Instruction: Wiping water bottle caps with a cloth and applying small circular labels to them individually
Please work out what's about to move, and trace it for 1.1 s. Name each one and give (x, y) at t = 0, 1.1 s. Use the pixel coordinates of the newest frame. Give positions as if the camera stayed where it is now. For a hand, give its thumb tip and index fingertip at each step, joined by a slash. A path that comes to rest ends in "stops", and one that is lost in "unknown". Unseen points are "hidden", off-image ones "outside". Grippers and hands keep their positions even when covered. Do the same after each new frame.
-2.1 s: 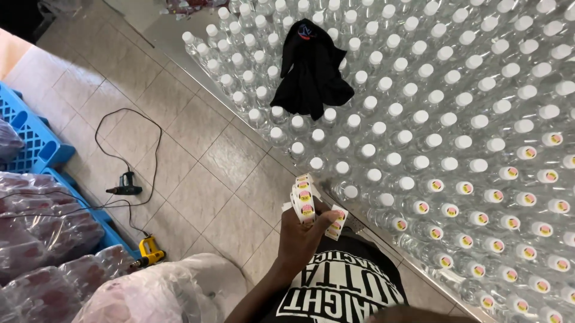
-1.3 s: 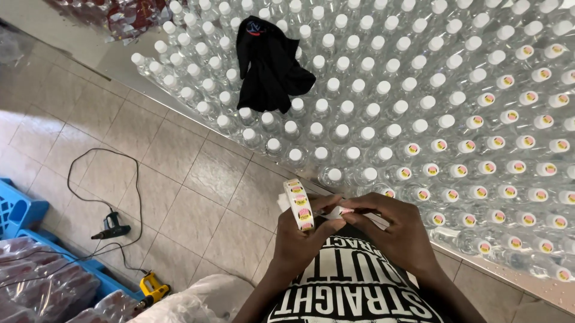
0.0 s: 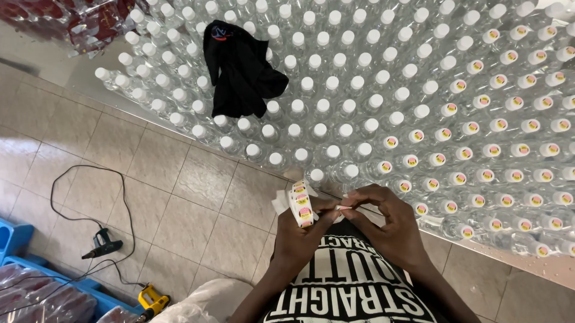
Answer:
strip of round pink and yellow labels: (302, 204) (326, 189)
left hand: (335, 213)/(337, 205) (363, 203)/(363, 194)
right hand: (346, 213)/(351, 197) (375, 202)/(392, 160)

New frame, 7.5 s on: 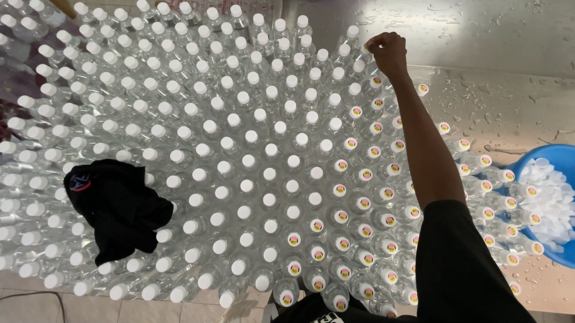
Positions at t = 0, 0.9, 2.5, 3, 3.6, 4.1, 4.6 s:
right hand: (368, 42)/(365, 45) (366, 52)/(353, 48) unknown

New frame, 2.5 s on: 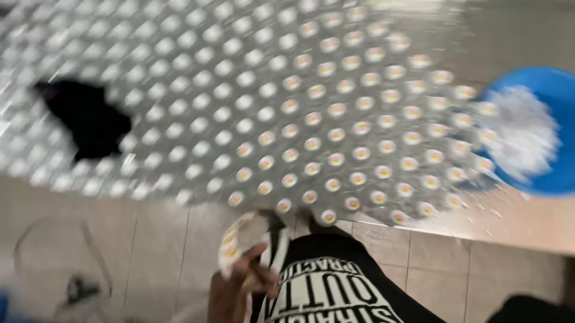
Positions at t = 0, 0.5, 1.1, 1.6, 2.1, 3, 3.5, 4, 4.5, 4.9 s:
strip of round pink and yellow labels: (234, 244) (228, 277) outside outside outside outside outside outside outside (125, 320)
left hand: (246, 257)/(271, 244) (241, 295)/(254, 285) outside outside outside outside outside outside outside/(149, 315) (163, 310)/(158, 313)

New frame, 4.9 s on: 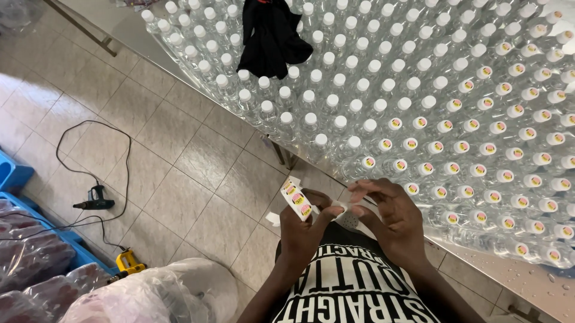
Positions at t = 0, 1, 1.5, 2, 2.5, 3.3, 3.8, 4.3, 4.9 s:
strip of round pink and yellow labels: (296, 199) (308, 196) (311, 197) (300, 196) (259, 206) (276, 176) (279, 161) (240, 150) (221, 140)
left hand: (339, 206)/(328, 207) (350, 204)/(339, 209) (352, 211)/(345, 189) (335, 208)/(329, 210) (288, 223)/(283, 224) (306, 191)/(300, 193) (308, 171)/(301, 178) (266, 161)/(261, 166) (243, 154)/(239, 157)
right hand: (355, 209)/(360, 185) (363, 208)/(382, 174) (362, 205)/(381, 173) (364, 202)/(386, 169) (366, 139)/(384, 123) (354, 132)/(366, 115) (376, 119)/(387, 105) (372, 118)/(379, 104) (386, 98)/(396, 87)

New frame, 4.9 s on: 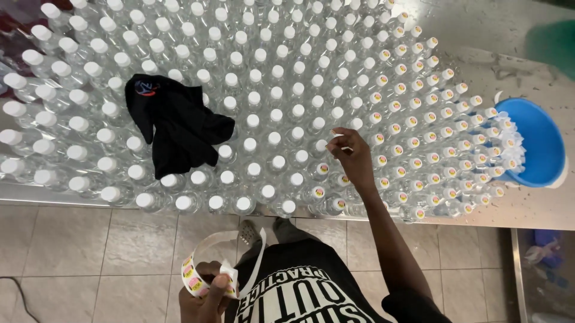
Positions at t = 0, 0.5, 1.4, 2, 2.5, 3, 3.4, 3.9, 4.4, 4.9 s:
strip of round pink and yellow labels: (193, 275) (195, 270) (197, 257) (195, 261) (214, 257) (213, 266) (217, 260) (222, 256) (232, 251) (236, 244)
left hand: (227, 276)/(223, 280) (230, 271)/(227, 277) (231, 257)/(229, 260) (229, 261)/(223, 265) (252, 255)/(247, 261) (256, 266)/(253, 246) (260, 255)/(261, 252) (265, 254)/(258, 256) (270, 256)/(269, 247) (267, 246)/(267, 241)
right hand: (332, 145)/(335, 131) (323, 142)/(326, 128) (343, 130)/(344, 129) (338, 132)/(342, 124) (290, 223)/(285, 215) (261, 265)/(256, 254) (265, 260)/(262, 252) (270, 262)/(269, 250) (276, 252)/(276, 234) (277, 245)/(277, 230)

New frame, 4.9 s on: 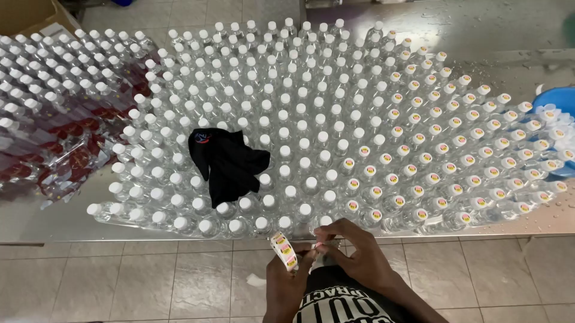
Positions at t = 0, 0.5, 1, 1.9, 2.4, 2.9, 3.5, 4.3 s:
left hand: (312, 252)/(313, 250) (315, 253)/(310, 260) (316, 258)/(313, 246) (317, 258)/(317, 255) (318, 262)/(311, 254) (324, 258)/(324, 253) (327, 264)/(322, 269) (328, 250)/(325, 262)
right hand: (320, 246)/(318, 233) (323, 255)/(317, 227) (326, 254)/(324, 226) (326, 251)/(328, 230) (328, 256)/(327, 232) (334, 251)/(334, 228) (397, 154)/(407, 135) (382, 132)/(379, 123)

